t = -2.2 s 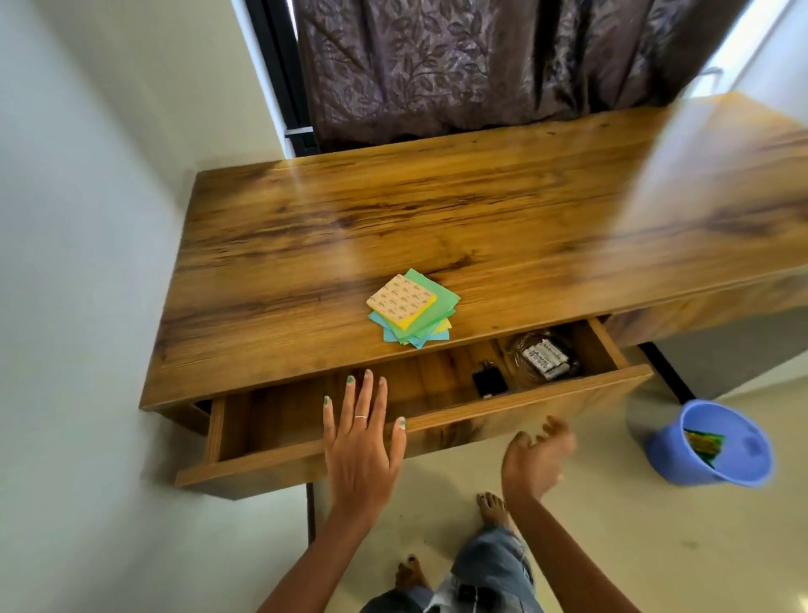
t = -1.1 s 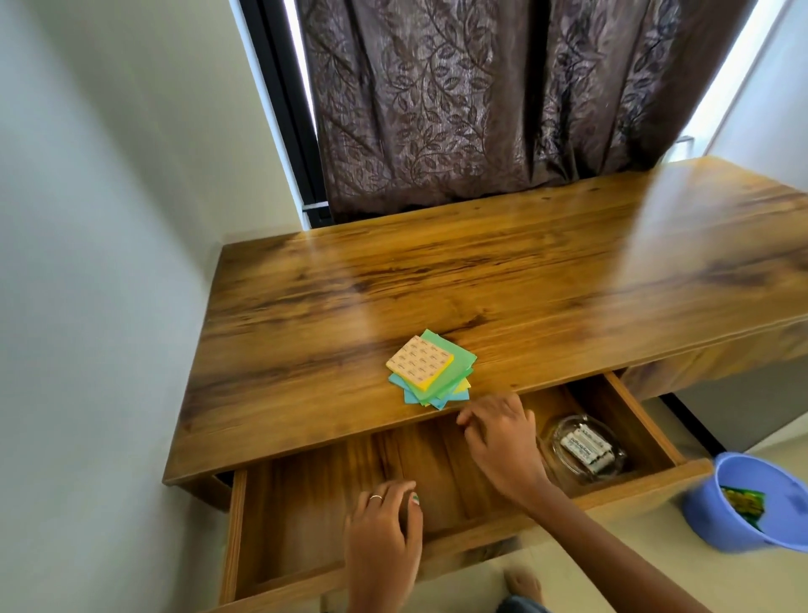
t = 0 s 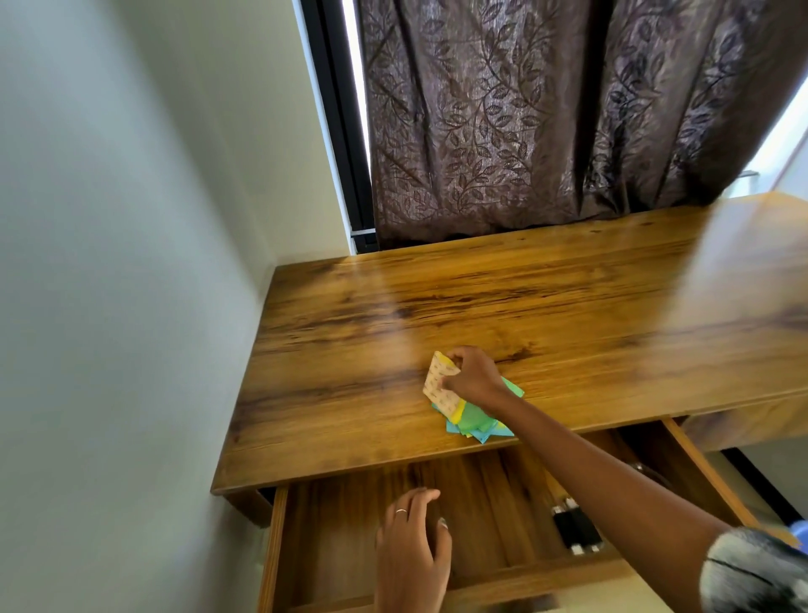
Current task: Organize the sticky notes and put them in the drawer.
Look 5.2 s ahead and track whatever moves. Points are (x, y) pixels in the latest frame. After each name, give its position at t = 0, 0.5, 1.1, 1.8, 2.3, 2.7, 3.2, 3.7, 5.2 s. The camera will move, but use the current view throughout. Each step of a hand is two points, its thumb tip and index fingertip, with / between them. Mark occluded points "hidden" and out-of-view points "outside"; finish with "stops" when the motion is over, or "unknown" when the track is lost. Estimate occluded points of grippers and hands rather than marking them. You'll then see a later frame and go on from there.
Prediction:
yellow sticky note pad with patterned back: (444, 386) (398, 421) stops
green sticky note pad: (477, 413) (461, 398) (472, 396) (433, 492) (450, 527) (460, 548) (444, 525) hidden hidden
green sticky note pad: hidden hidden (473, 413) (473, 413) (478, 408) (483, 407) (444, 465) (404, 540) hidden
blue sticky note pad: (458, 421) (458, 421) (458, 421) (458, 421) (458, 421) (458, 421) (458, 421) (458, 421) (413, 529)
left hand: (444, 515)/(442, 483) (440, 511)/(434, 478) (439, 509)/(424, 477) (409, 481)/(418, 469) (428, 503)/(434, 503) (438, 522)/(446, 526) (422, 513)/(429, 511) (379, 484)/(399, 479) (410, 504)/(411, 493)
right hand: (439, 381)/(445, 355) (463, 379)/(458, 366) (463, 416)/(506, 366) (446, 470)/(448, 456) (473, 413)/(486, 380) (480, 405)/(487, 402) (480, 412)/(462, 404) (444, 515)/(424, 493) (453, 538)/(437, 515)

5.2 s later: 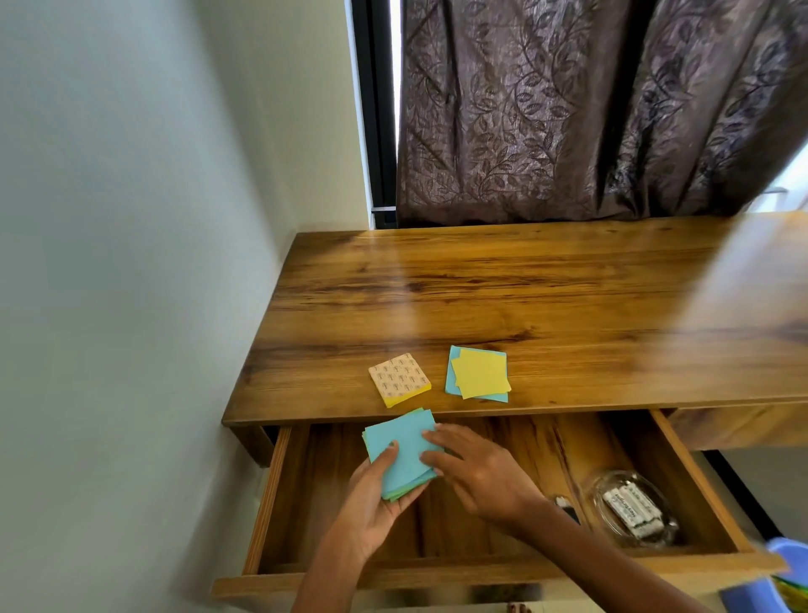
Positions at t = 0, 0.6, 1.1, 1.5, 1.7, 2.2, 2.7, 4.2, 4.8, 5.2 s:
blue sticky note pad: (403, 451) (412, 453) (429, 445) (440, 445) (441, 446) (443, 449) (439, 468) (406, 505) hidden hidden
blue sticky note pad: (453, 375) (453, 375) (453, 375) (453, 375) (453, 375) (453, 375) (478, 364) (452, 498) (452, 488) (455, 484)
loose yellow sticky notes: (481, 373) (475, 370) (476, 369) (479, 372) (478, 365) (536, 348) (553, 355) stops
left hand: (401, 449)/(403, 443) (406, 461)/(402, 456) (417, 464)/(411, 462) (424, 462)/(419, 461) (426, 465)/(421, 462) (429, 465)/(421, 463) (428, 474)/(420, 471) (415, 460)/(428, 469) (450, 485)/(428, 446) (449, 495)/(430, 451)
right hand: (437, 484)/(425, 463) (463, 382)/(492, 355) (462, 389)/(500, 349) (466, 387)/(508, 344) (479, 361)/(496, 341) (522, 357)/(536, 328) (459, 390)/(468, 368) (461, 468)/(476, 441) (465, 487)/(461, 461) (473, 479)/(465, 465)

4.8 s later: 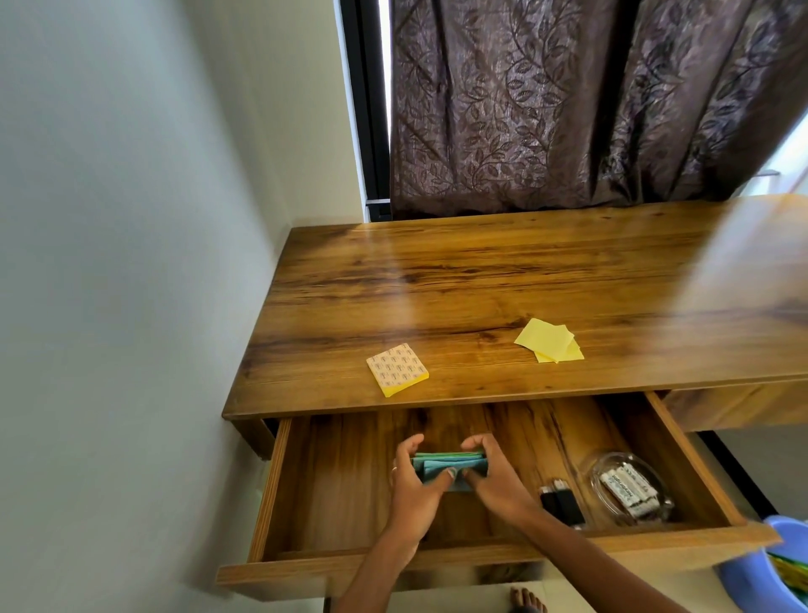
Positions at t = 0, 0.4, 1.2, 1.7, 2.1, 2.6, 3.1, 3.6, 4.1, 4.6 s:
yellow sticky note pad with patterned back: (396, 369) (396, 369) (396, 369) (396, 369) (396, 369) (396, 369) (396, 369) (396, 369) (385, 390) (397, 458)
blue sticky note pad: (449, 469) (452, 467) (459, 458) (450, 469) (430, 488) (376, 507) (321, 505) (321, 511) stops
left hand: (449, 470)/(427, 433) (449, 480)/(429, 438) (437, 468)/(436, 445) (431, 465)/(419, 446) (406, 479)/(399, 458) (373, 493)/(357, 467) (356, 499)/(349, 491) (362, 480)/(351, 467) (354, 475)/(356, 472) (383, 440)/(388, 436)
right hand: (465, 472)/(460, 447) (473, 464)/(464, 451) (477, 462)/(475, 445) (469, 469)/(473, 447) (451, 490)/(456, 469) (401, 521)/(386, 497) (367, 513)/(346, 516) (375, 413)/(362, 405) (394, 412)/(386, 381) (399, 450)/(390, 443)

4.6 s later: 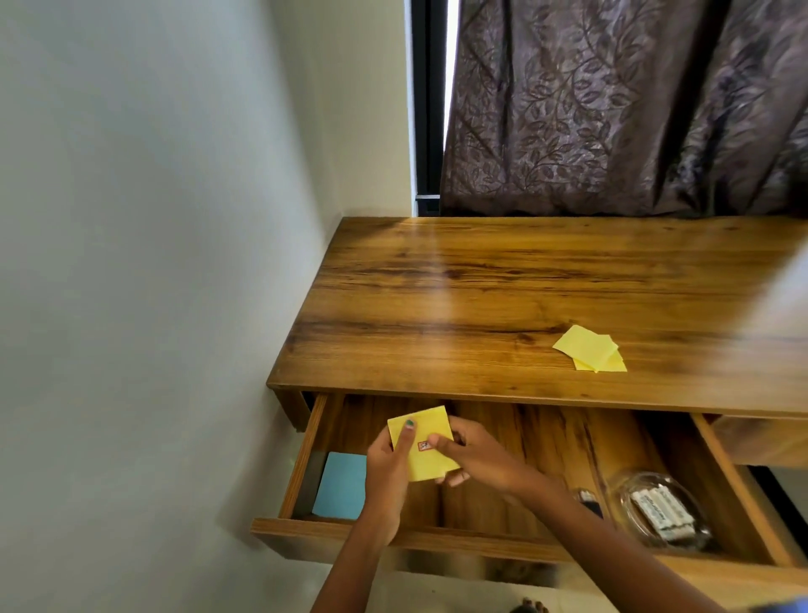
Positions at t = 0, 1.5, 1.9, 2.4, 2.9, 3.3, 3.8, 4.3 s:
yellow sticky note pad with patterned back: (423, 444) (470, 457) (448, 461) (452, 468) (457, 457) (477, 448) (469, 459) (443, 444)
loose yellow sticky notes: (590, 349) (538, 362) (470, 455) (472, 438) (469, 446) (476, 452) (469, 463) hidden
left hand: (410, 424)/(416, 422) (453, 446)/(455, 443) (433, 433)/(455, 441) (450, 447)/(449, 444) (461, 448)/(457, 438) (469, 455)/(467, 432) (459, 466)/(455, 450) (429, 447)/(432, 440)
right hand: (425, 436)/(417, 428) (557, 376)/(551, 370) (485, 506)/(482, 473) (495, 436)/(497, 433) (473, 458)/(475, 434) (492, 456)/(488, 439) (489, 460)/(485, 445) (446, 483)/(445, 461)

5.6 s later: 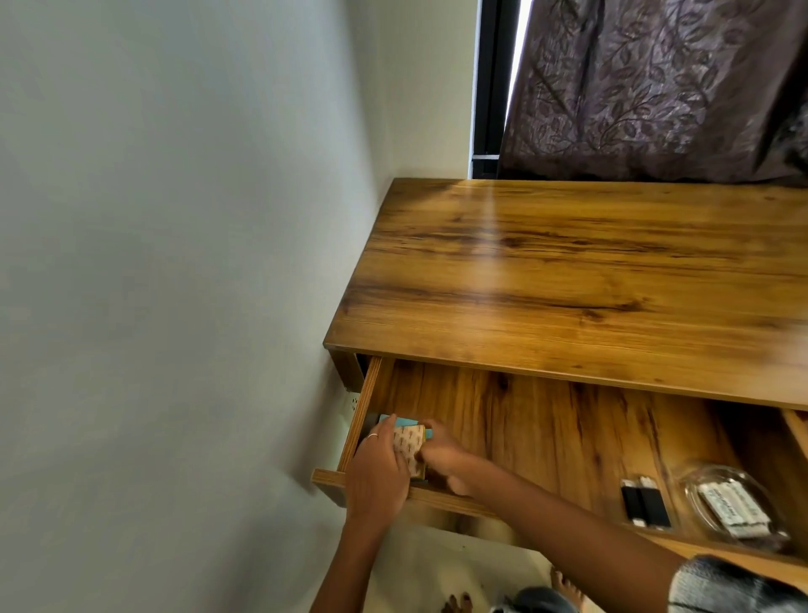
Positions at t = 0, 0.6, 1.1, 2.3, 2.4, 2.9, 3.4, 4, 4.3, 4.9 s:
bunch of black USB drives: (645, 504) (645, 504) (645, 504) (645, 504) (645, 504) (646, 501) (645, 504) (649, 505) (674, 510) (674, 510)
left hand: (406, 436)/(388, 403) (410, 431)/(423, 404) (407, 429)/(422, 413) (589, 490)/(593, 441) (610, 502)/(609, 449) (659, 520)/(642, 464) (653, 519)/(635, 464) (645, 525)/(653, 466) (668, 527)/(670, 470) (671, 526)/(675, 470)
right hand: (415, 448)/(417, 420) (438, 437)/(440, 408) (430, 439)/(425, 420) (650, 464)/(632, 448) (677, 471)/(660, 447) (658, 512)/(640, 462) (664, 510)/(637, 469) (701, 535)/(676, 462) (708, 534)/(688, 462) (703, 532)/(685, 458)

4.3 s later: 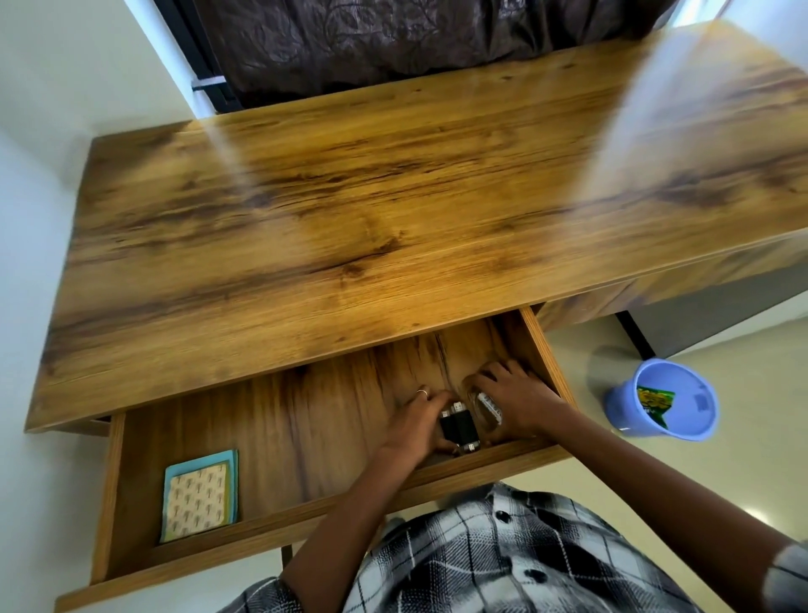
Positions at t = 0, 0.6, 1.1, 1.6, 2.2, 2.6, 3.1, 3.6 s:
wooden desk drawer: (341, 445) (341, 445) (341, 445) (336, 444) (326, 408) (325, 392) (308, 374) (307, 376)
glass bowl of batteries: (501, 403) (501, 403) (488, 375) (468, 334) (468, 334) (468, 334) hidden hidden
left hand: (456, 447)/(454, 392) (459, 444)/(459, 389) (467, 431)/(446, 372) (436, 497)/(402, 427) (412, 413)/(369, 347) (396, 393)/(366, 334) (386, 356)/(374, 309) (385, 353)/(371, 309)
right hand: (485, 438)/(468, 377) (482, 437)/(466, 373) (452, 406)/(453, 362) (416, 476)/(426, 437) (392, 412)/(407, 342) (389, 384)/(402, 318) (415, 329)/(408, 323) (419, 342)/(412, 323)

